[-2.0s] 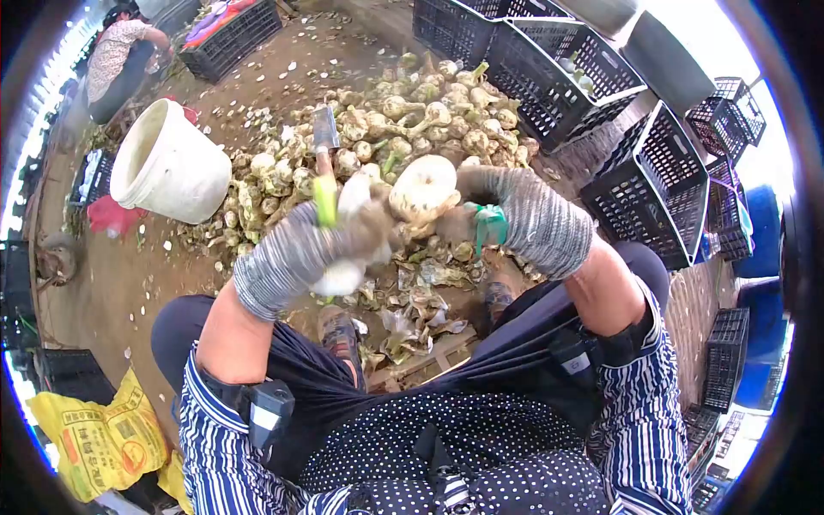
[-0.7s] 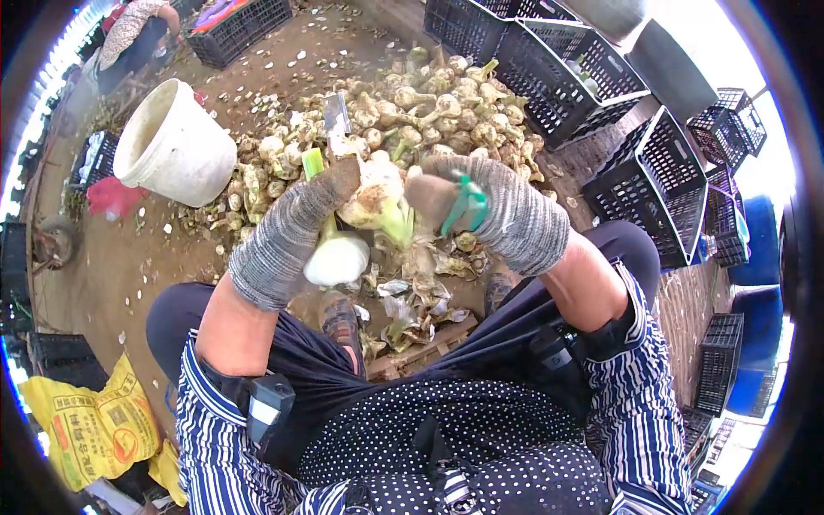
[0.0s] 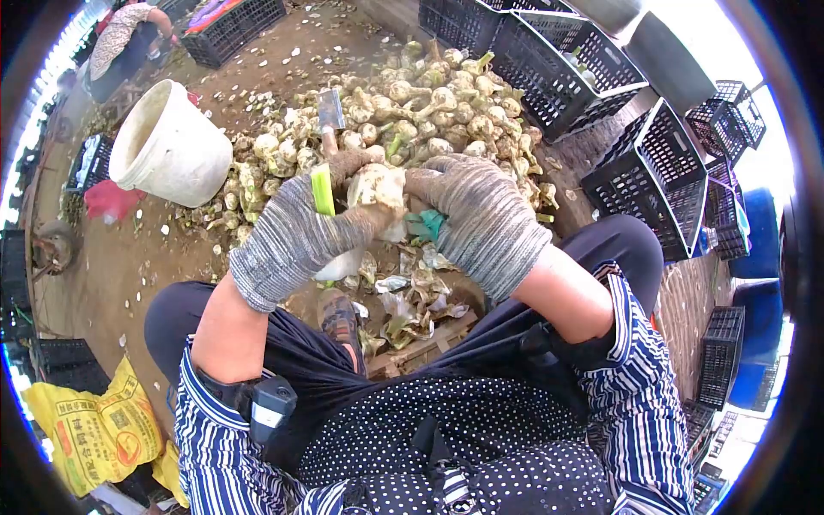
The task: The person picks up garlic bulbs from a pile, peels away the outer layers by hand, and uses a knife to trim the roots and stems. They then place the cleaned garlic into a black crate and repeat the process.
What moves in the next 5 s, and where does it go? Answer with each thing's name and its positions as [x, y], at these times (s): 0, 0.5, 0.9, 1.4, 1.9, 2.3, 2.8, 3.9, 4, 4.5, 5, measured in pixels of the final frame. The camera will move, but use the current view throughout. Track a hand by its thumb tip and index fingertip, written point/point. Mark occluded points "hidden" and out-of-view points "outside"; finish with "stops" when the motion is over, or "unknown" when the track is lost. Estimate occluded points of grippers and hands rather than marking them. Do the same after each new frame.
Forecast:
peeled white garlic bulb with green stem: [337, 265] [382, 289] [341, 225] [328, 213] [353, 266] [353, 222] [324, 273] [339, 259] [336, 258] [341, 244] [339, 252]
large garlic bulb with green stem: [377, 193] [417, 248] [425, 169] [423, 172] [399, 180] [409, 210] [353, 182] [385, 201] [381, 201] [377, 180] [368, 184]
left hand: [385, 219]/[376, 161] [407, 288]/[431, 213] [359, 229]/[359, 208] [370, 241]/[369, 220] [407, 210]/[395, 177] [403, 249]/[400, 189] [326, 220]/[360, 133] [389, 227]/[408, 159] [383, 224]/[407, 159] [349, 158]/[380, 164] [341, 152]/[376, 161]
right hand: [411, 213]/[410, 188] [446, 212]/[442, 224] [472, 157]/[478, 151] [466, 159]/[470, 145] [446, 173]/[445, 164] [456, 183]/[438, 187] [459, 161]/[461, 151] [438, 229]/[425, 204] [437, 231]/[432, 198] [453, 191]/[446, 174] [418, 240]/[409, 234]

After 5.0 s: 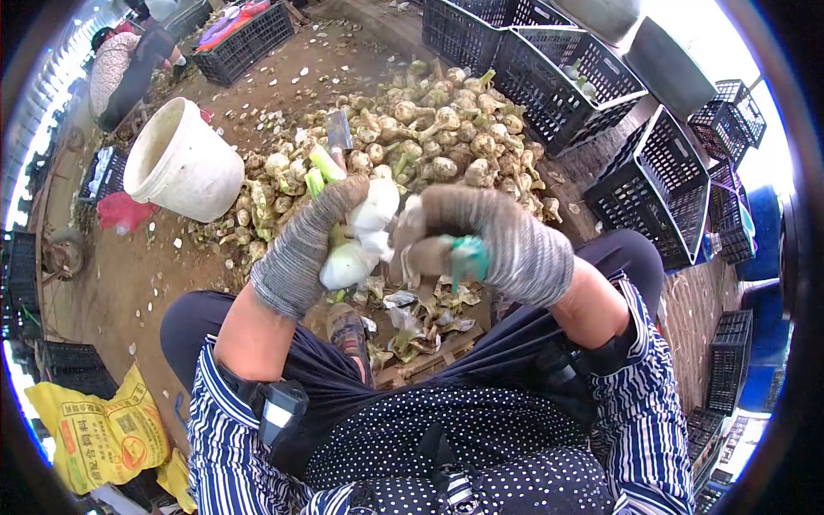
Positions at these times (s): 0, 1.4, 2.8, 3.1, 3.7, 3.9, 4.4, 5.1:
peeled white garlic bulb with green stem: [346, 265] [441, 191] [645, 123] hidden hidden hidden hidden hidden
large garlic bulb with green stem: [372, 203] [445, 136] [674, 122] hidden hidden hidden hidden hidden
small garlic bulb with stem: hidden hidden hidden hidden hidden hidden [298, 195] [394, 247]
left hand: [347, 174]/[380, 182] [248, 131]/[297, 115] [298, 129]/[348, 119] [273, 126]/[323, 120] [202, 124]/[239, 129] [175, 180]/[204, 157] [241, 182]/[271, 189] [394, 221]/[401, 217]
right hand: [416, 253]/[409, 249] [476, 124]/[426, 131] [660, 112]/[655, 109] [706, 121]/[701, 113] [359, 207]/[362, 192] [356, 252]/[356, 245] [326, 192]/[320, 186] [409, 241]/[415, 252]

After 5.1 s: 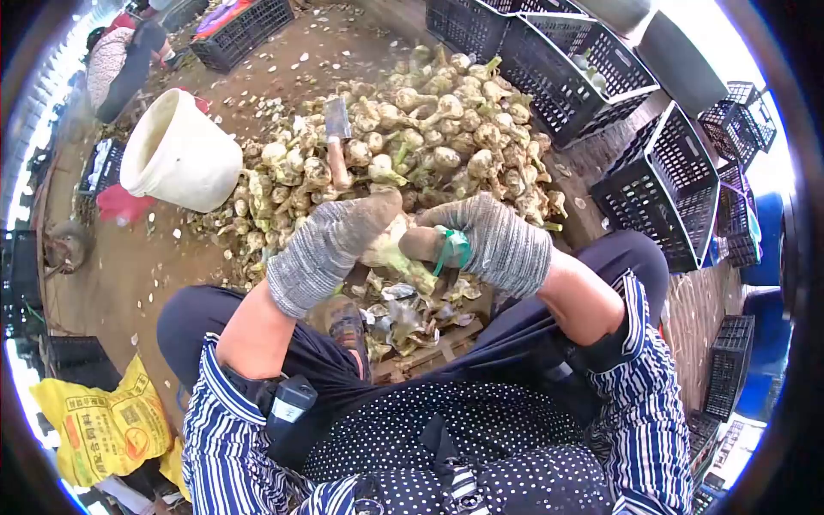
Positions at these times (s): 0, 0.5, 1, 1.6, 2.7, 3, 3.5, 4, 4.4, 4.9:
small garlic bulb with stem: [390, 247] [383, 202] [382, 232] [372, 219] [303, 184] [284, 184] [343, 227] [291, 213] [332, 277] [321, 260]
left hand: [391, 219]/[399, 213] [390, 210]/[392, 199] [380, 271]/[381, 202] [363, 243]/[365, 179] [278, 181]/[309, 167] [260, 183]/[292, 177] [330, 203]/[360, 201] [294, 184]/[304, 190] [342, 265]/[322, 256] [329, 233]/[324, 241]
right hand: [406, 245]/[413, 254] [412, 233]/[409, 218] [411, 206]/[403, 221] [436, 204]/[439, 197] [459, 288]/[440, 275] [429, 270]/[413, 238] [369, 245]/[368, 205] [392, 208]/[397, 200] [458, 256]/[455, 241] [460, 248]/[462, 236]

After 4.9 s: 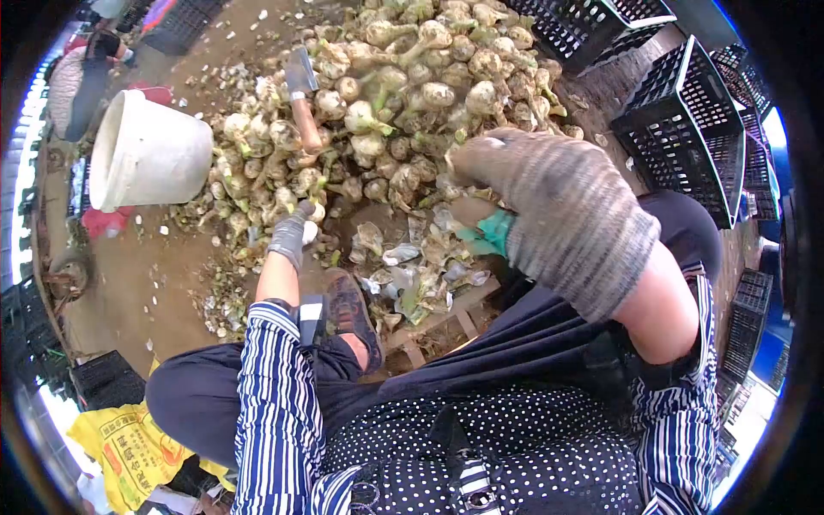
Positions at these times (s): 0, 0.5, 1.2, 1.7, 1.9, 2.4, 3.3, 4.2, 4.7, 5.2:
small garlic bulb with stem: [309, 232] [267, 282] [270, 255] [261, 275] [263, 269] [278, 261] [280, 312] [266, 277] [273, 303] [253, 220]
garlic bulb with long green stem: hidden [304, 193] [325, 249] [326, 247] [333, 231] [336, 207] [306, 218] [302, 192] [306, 220] [253, 144]
left hand: [311, 201]/[309, 210] [326, 238]/[312, 154] [326, 298]/[315, 215] [342, 311]/[320, 186] [341, 281]/[317, 173] [335, 259]/[318, 168] [301, 265]/[311, 161] [235, 221]/[329, 162] [233, 209]/[328, 158] [207, 131]/[287, 119]
right hand: [463, 232]/[465, 209] [380, 179]/[384, 148] [339, 263]/[358, 238] [356, 240]/[366, 228] [379, 252]/[387, 244] [382, 205]/[379, 185] [444, 174]/[434, 150] [390, 253]/[372, 211] [401, 322]/[374, 268] [438, 319]/[428, 284]

